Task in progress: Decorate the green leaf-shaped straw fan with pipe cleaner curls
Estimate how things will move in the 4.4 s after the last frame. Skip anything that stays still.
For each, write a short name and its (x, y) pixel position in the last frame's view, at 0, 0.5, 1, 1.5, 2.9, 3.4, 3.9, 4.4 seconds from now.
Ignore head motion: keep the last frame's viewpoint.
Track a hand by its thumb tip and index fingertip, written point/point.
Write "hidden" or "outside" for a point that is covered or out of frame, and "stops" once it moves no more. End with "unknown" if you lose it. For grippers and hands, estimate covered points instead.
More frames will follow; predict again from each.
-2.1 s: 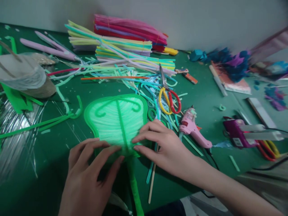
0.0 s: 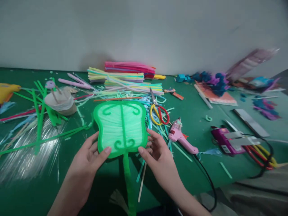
green leaf-shaped fan: (122, 128) (129, 108) (125, 109) (123, 111) (120, 115) (122, 114) (112, 109) (107, 108)
left hand: (113, 144)/(104, 130) (127, 135)/(112, 119) (127, 133)/(109, 120) (124, 133)/(106, 114) (119, 132)/(114, 124) (122, 136)/(118, 126) (118, 132)/(109, 117) (118, 133)/(111, 127)
right hand: (140, 146)/(147, 130) (136, 136)/(142, 125) (134, 133)/(140, 123) (135, 136)/(137, 126) (132, 134)/(129, 130) (134, 133)/(132, 130) (124, 143)/(123, 137) (122, 140)/(126, 136)

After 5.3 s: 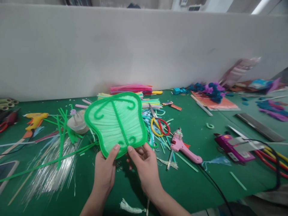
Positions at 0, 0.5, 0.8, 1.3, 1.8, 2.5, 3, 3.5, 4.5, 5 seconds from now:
green leaf-shaped fan: (118, 124) (117, 124) (118, 124) (118, 125) (121, 126) (119, 126) (119, 128) (122, 129) (122, 127) (116, 122)
left hand: (120, 143)/(120, 141) (111, 140)/(113, 139) (113, 141)/(113, 137) (120, 147)/(115, 136) (118, 148)/(115, 137) (118, 148)/(112, 135) (114, 146)/(109, 135) (115, 148)/(114, 138) (114, 148)/(116, 140) (107, 141)/(106, 131)
right hand: (128, 146)/(131, 147) (130, 145)/(128, 143) (129, 144)/(130, 148) (129, 144)/(131, 150) (133, 142)/(135, 148) (142, 140)/(145, 131) (126, 149)/(123, 148) (121, 146)/(120, 148) (120, 147)/(122, 151) (148, 133)/(147, 125)

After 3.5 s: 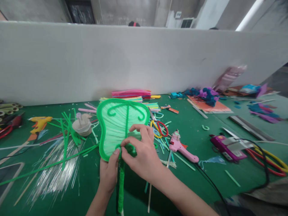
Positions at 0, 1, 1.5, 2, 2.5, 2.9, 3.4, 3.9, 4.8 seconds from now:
green leaf-shaped fan: (124, 130) (124, 128) (119, 124) (124, 129) (132, 112) (133, 112) (135, 107) (147, 95) (140, 91)
left hand: (118, 147)/(117, 138) (117, 147)/(119, 141) (111, 141)/(110, 133) (119, 141)/(114, 134) (124, 148)/(131, 165) (125, 147)/(133, 164) (129, 150)/(134, 152) (134, 156)/(148, 155) (132, 147)/(133, 140)
right hand: (124, 145)/(123, 147) (122, 146)/(124, 149) (148, 133)/(147, 126) (145, 133)/(142, 135) (150, 121)/(146, 126) (131, 133)/(135, 137) (123, 145)/(123, 145) (138, 113)/(137, 114) (136, 121)/(132, 123)

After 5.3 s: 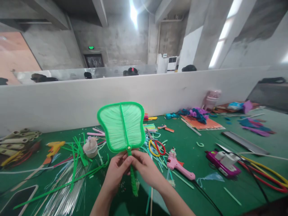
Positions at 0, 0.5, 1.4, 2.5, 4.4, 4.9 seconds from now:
green leaf-shaped fan: (123, 127) (120, 133) (120, 137) (127, 175) hidden hidden
left hand: (131, 156)/(132, 150) (131, 152)/(132, 151) (134, 161)/(134, 156) (119, 149)/(119, 150) unknown
right hand: (127, 156)/(125, 162) (133, 160)/(132, 163) (131, 158)/(128, 155) (133, 164)/(133, 161) (128, 171)/(124, 168) (138, 160)/(125, 163)

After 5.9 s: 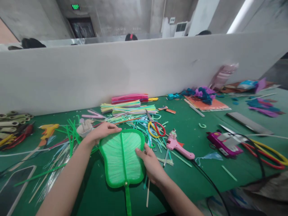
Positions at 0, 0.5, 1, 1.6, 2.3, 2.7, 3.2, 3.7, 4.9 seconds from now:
green leaf-shaped fan: (123, 158) (122, 159) (114, 167) (122, 165) (123, 165) (124, 167) (123, 168) (123, 166) (121, 146)
green pipe cleaner curl: (147, 143) (147, 143) (147, 143) (147, 142) (139, 138) (118, 141) (117, 142) (118, 141) (118, 124)
left hand: (123, 131)/(120, 133) (122, 135)/(119, 138) (107, 138)/(108, 140) (112, 140)/(114, 140) (111, 138)/(114, 139) (114, 139)/(115, 140) (116, 141)/(115, 140) (116, 141)/(114, 140) (89, 134)/(114, 135)
right hand: (135, 147)/(135, 139) (133, 149)/(133, 141) (129, 160)/(128, 157) (149, 148)/(148, 145) (146, 135)/(144, 136) (126, 136)/(123, 138) (124, 138)/(122, 138) (124, 139)/(123, 140) (119, 120)/(119, 119)

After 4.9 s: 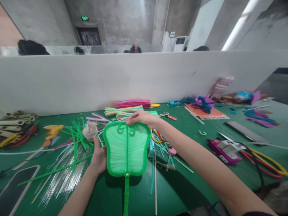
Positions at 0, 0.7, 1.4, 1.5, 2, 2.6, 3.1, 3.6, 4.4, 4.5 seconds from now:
green leaf-shaped fan: (127, 148) (129, 145) (129, 162) (129, 165) (133, 168) (134, 166) (132, 164) stops
green pipe cleaner curl: (126, 127) (128, 125) (123, 140) (124, 141) (127, 142) (130, 140) (128, 138) (125, 137) stops
left hand: (97, 135)/(119, 138) (108, 137)/(123, 138) (120, 141)/(119, 139) (121, 142)/(120, 139) (127, 143)/(127, 142) (129, 140)/(127, 141) (125, 140)/(125, 139) (123, 139)/(123, 140) (125, 138)/(126, 141) (125, 138)/(127, 142)
right hand: (127, 124)/(126, 123) (129, 124)/(129, 123) (123, 139)/(122, 138) (124, 139)/(123, 138) (128, 140)/(128, 141) (133, 139)/(131, 138) (135, 136)/(133, 137) (132, 138)/(130, 137) (132, 141)/(129, 141) (132, 141)/(129, 142)

